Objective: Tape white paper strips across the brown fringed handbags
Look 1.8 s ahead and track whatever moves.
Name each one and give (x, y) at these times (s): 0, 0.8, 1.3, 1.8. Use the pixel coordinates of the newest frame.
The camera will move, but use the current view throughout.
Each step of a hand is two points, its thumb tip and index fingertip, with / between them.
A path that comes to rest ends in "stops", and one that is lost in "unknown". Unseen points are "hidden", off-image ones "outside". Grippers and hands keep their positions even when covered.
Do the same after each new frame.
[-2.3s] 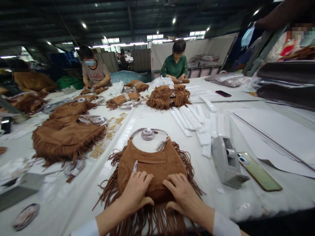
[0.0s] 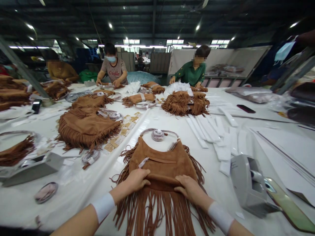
brown fringed handbag: (160, 170) (160, 165) (159, 158) (160, 161)
left hand: (148, 184)/(146, 180) (147, 175)/(146, 172) (144, 164)/(146, 161) (152, 187)/(156, 185)
right hand: (177, 188)/(176, 186) (176, 178)/(174, 174) (172, 169)/(172, 163) (171, 197)/(164, 195)

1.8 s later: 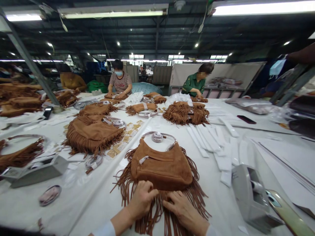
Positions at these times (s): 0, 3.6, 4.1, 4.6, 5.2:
translucent wrapping strip: hidden (179, 210) (176, 206) (168, 205) (168, 202)
right hand: (170, 206)/(163, 204) (173, 219)/(176, 205) (174, 229)/(171, 213) (164, 226)/(161, 211) (167, 223)/(162, 207)

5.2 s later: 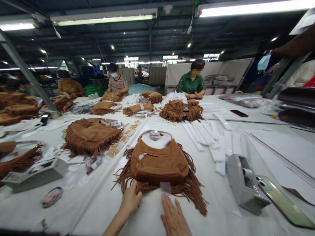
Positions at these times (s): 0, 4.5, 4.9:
brown fringed handbag: (158, 163) (165, 161) (161, 167)
translucent wrapping strip: (166, 193) hidden (163, 210)
left hand: (137, 194)/(139, 189) (155, 148)/(154, 148) (155, 147)/(154, 148)

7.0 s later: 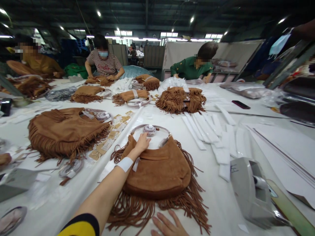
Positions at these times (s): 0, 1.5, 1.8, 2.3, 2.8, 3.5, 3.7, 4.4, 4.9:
brown fringed handbag: (157, 169) (153, 180) stops
left hand: (151, 138)/(149, 138) (129, 212)/(132, 210) (130, 213)/(133, 211) (132, 212)/(134, 211) (131, 214)/(134, 212) (129, 218)/(132, 211) (138, 217)/(137, 202) (142, 200)/(147, 201) (133, 198)/(132, 194)
right hand: outside/(152, 232) (200, 228)/(196, 218) (165, 213)/(168, 213) (173, 211)/(171, 210) (191, 225)/(183, 216) outside/(186, 229) (183, 223)/(180, 208) (176, 202)/(171, 200) (174, 200)/(176, 198)

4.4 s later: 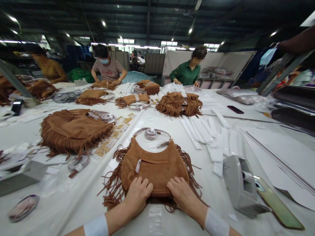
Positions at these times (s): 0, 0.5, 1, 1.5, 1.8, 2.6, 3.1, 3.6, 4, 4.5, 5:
left hand: (144, 189)/(148, 191) (136, 188)/(134, 184) (135, 190)/(136, 188) (143, 189)/(145, 188) (139, 189)/(135, 188) (136, 178)/(132, 182) (137, 176)/(131, 180) (136, 177)/(133, 177) (153, 187)/(162, 182) (153, 189)/(161, 180) (147, 188)/(157, 181)
right hand: (173, 192)/(169, 190) (172, 190)/(174, 188) (172, 189)/(171, 189) (167, 191)/(162, 188) (166, 189)/(171, 188) (166, 181)/(171, 183) (165, 173)/(170, 181) (164, 175)/(169, 177) (165, 176)/(168, 176) (158, 180)/(154, 170) (161, 179)/(155, 169)

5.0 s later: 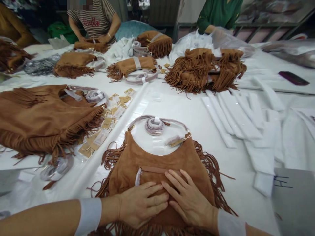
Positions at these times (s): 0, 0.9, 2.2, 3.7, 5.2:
brown fringed handbag: (160, 184) (159, 195) (161, 193) hidden (157, 192)
white paper strip: (218, 122) (218, 122) (218, 122) (237, 138) (155, 194)
left hand: (150, 214)/(166, 205) outside/(170, 216) outside/(170, 222) unknown
right hand: (172, 200)/(162, 184) outside/(162, 221) (198, 234)/(178, 228) (239, 147)/(232, 142) (182, 210)/(178, 207)

